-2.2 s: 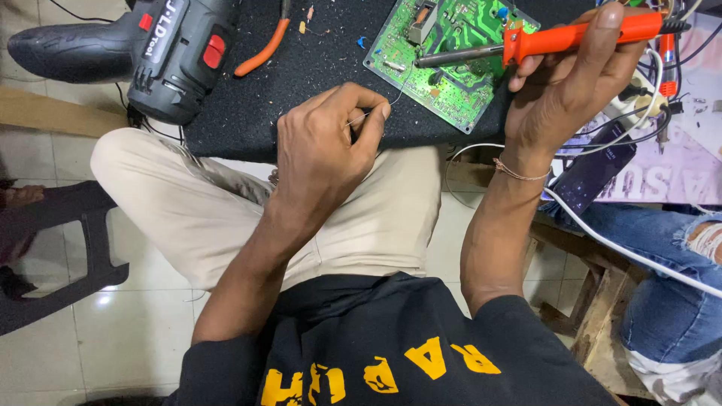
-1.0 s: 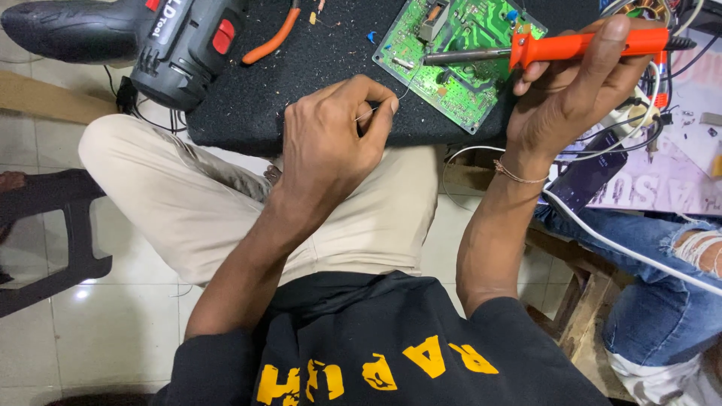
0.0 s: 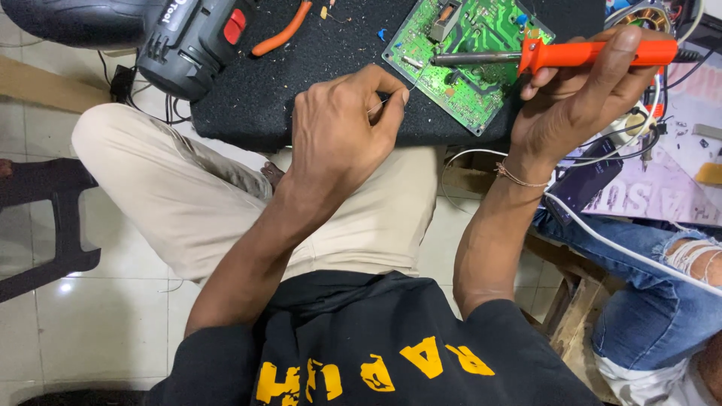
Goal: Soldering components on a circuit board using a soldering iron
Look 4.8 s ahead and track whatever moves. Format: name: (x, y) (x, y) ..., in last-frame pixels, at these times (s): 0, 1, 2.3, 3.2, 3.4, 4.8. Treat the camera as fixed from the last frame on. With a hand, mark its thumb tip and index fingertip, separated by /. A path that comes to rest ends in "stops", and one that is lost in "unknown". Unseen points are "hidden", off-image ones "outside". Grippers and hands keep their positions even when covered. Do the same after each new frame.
left hand: (398, 95)/(391, 104) (400, 92)/(393, 97) (407, 82)/(402, 85) (405, 67)/(405, 49) (413, 59)/(402, 57) (417, 57)/(420, 49)
right hand: (628, 48)/(607, 43) (625, 46)/(607, 44) (624, 47)/(605, 40) (626, 46)/(609, 45) (624, 45)/(610, 42) (631, 38)/(628, 14)

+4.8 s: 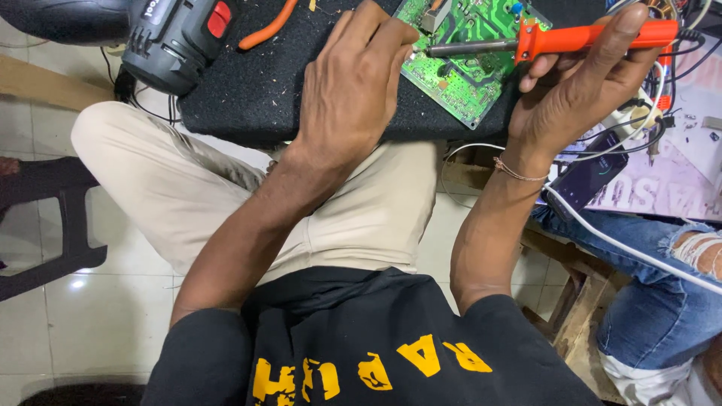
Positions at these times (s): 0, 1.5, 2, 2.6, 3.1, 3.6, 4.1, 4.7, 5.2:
left hand: (407, 50)/(409, 41) (409, 50)/(409, 47) (407, 51)/(410, 44) (407, 45)/(422, 34) (408, 46)/(420, 40) (412, 45)/(419, 36) stops
right hand: (629, 25)/(627, 1) (630, 25)/(626, 5) (631, 26)/(627, 10) (631, 28)/(631, 6) (631, 27)/(624, 15) (629, 28)/(624, 8) (625, 27)/(641, 1) (629, 35)/(632, 12) (628, 32)/(623, 19)

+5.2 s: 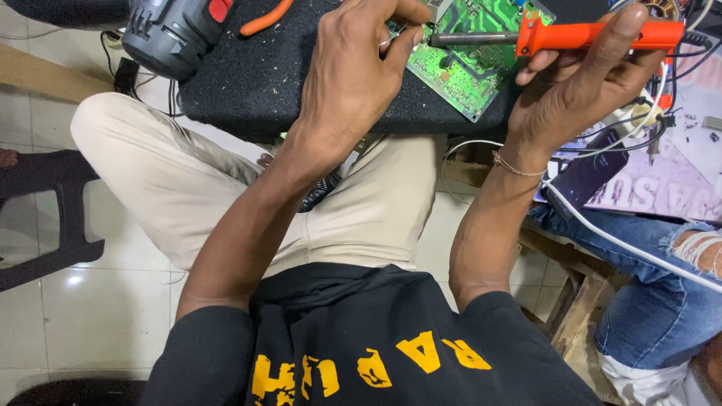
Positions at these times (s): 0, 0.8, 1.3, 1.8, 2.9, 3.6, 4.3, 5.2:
orange soldering iron: (562, 36) (561, 39) (559, 42) (560, 41) (569, 41) (574, 43) (577, 44) (582, 42)
left hand: (417, 38)/(422, 21) (414, 37)/(423, 19) (418, 33)/(425, 25) (415, 35)/(421, 24) (416, 27)/(423, 23) (409, 20)/(417, 9) (414, 29)/(415, 18) outside
right hand: (631, 25)/(626, 12) (632, 32)/(621, 31) (631, 33)/(617, 29) (629, 25)/(622, 22) (641, 35)/(619, 35) (649, 33)/(625, 32) (647, 44)/(629, 34) (663, 31)/(628, 31)

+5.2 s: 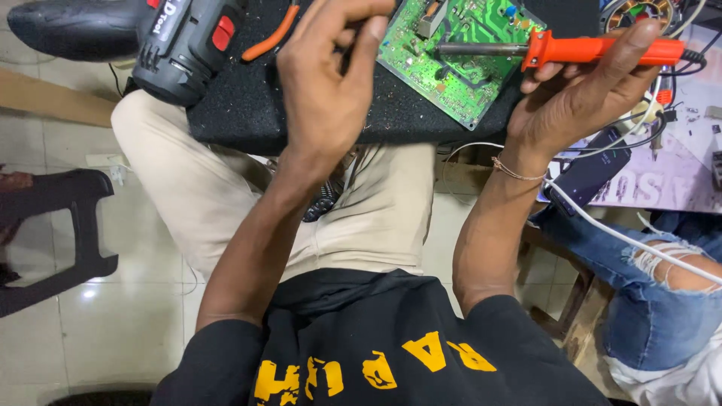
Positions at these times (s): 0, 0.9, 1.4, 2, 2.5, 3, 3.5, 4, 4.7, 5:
orange soldering iron: (570, 50) (575, 50) (566, 52) (545, 55) (549, 55) (546, 53) (551, 62) (550, 77) (559, 123) (552, 127)
left hand: (376, 19)/(389, 14) (372, 37)/(360, 33) (349, 6)/(342, 15) (359, 32)/(351, 35) (365, 34)/(355, 35) (359, 29)/(350, 33) (354, 38)/(351, 35) (357, 38)/(357, 28) (355, 41)/(350, 30) (355, 41)/(350, 30)
right hand: (646, 39)/(615, 37) (652, 42)/(610, 54) (639, 40)/(602, 44) (605, 30)/(575, 48) (610, 31)/(577, 49) (608, 31)/(592, 47) (613, 43)/(605, 49) (612, 59)/(597, 71) (608, 126)/(668, 128) (599, 137)/(648, 136)

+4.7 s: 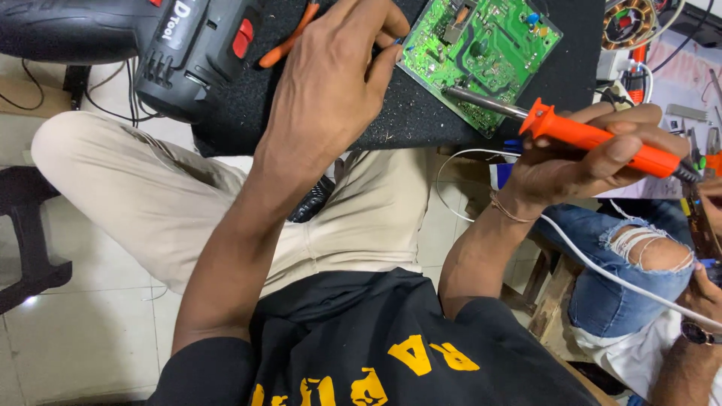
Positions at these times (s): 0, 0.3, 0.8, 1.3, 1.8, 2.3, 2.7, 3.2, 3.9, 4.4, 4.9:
orange soldering iron: (575, 133) (570, 138) (569, 138) (562, 138) (557, 147) (558, 143) (557, 144) (563, 145) (563, 140) (571, 122) (566, 130)
right hand: (625, 139)/(682, 143) (617, 149)/(666, 151) (616, 147)/(659, 156) (607, 149)/(627, 150) (599, 152)/(605, 161) (609, 152)/(624, 143) (603, 151)/(619, 154) (614, 156)/(627, 140) (662, 193)/(678, 157) (630, 112)/(646, 126) (617, 137)/(653, 149)

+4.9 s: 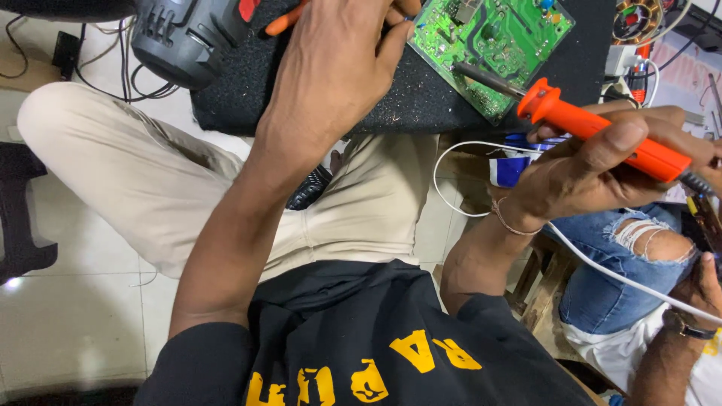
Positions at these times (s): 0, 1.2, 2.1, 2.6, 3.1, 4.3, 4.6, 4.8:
orange soldering iron: (576, 121) (575, 122) (573, 121) (588, 120) (573, 120) (605, 128) (609, 134) (610, 134)
left hand: (405, 30)/(405, 15) (405, 28)/(399, 21) (436, 53)/(437, 47) (448, 62)/(453, 56) (443, 58)/(462, 51) (452, 63)/(472, 44) (450, 62)/(479, 36) (450, 64)/(480, 34)
right hand: (628, 129)/(663, 142) (631, 131)/(656, 128) (624, 127)/(679, 142) (647, 120)/(643, 129) (622, 127)/(673, 133) (670, 138)/(650, 143) (671, 143)/(657, 144) (674, 145)/(654, 146)

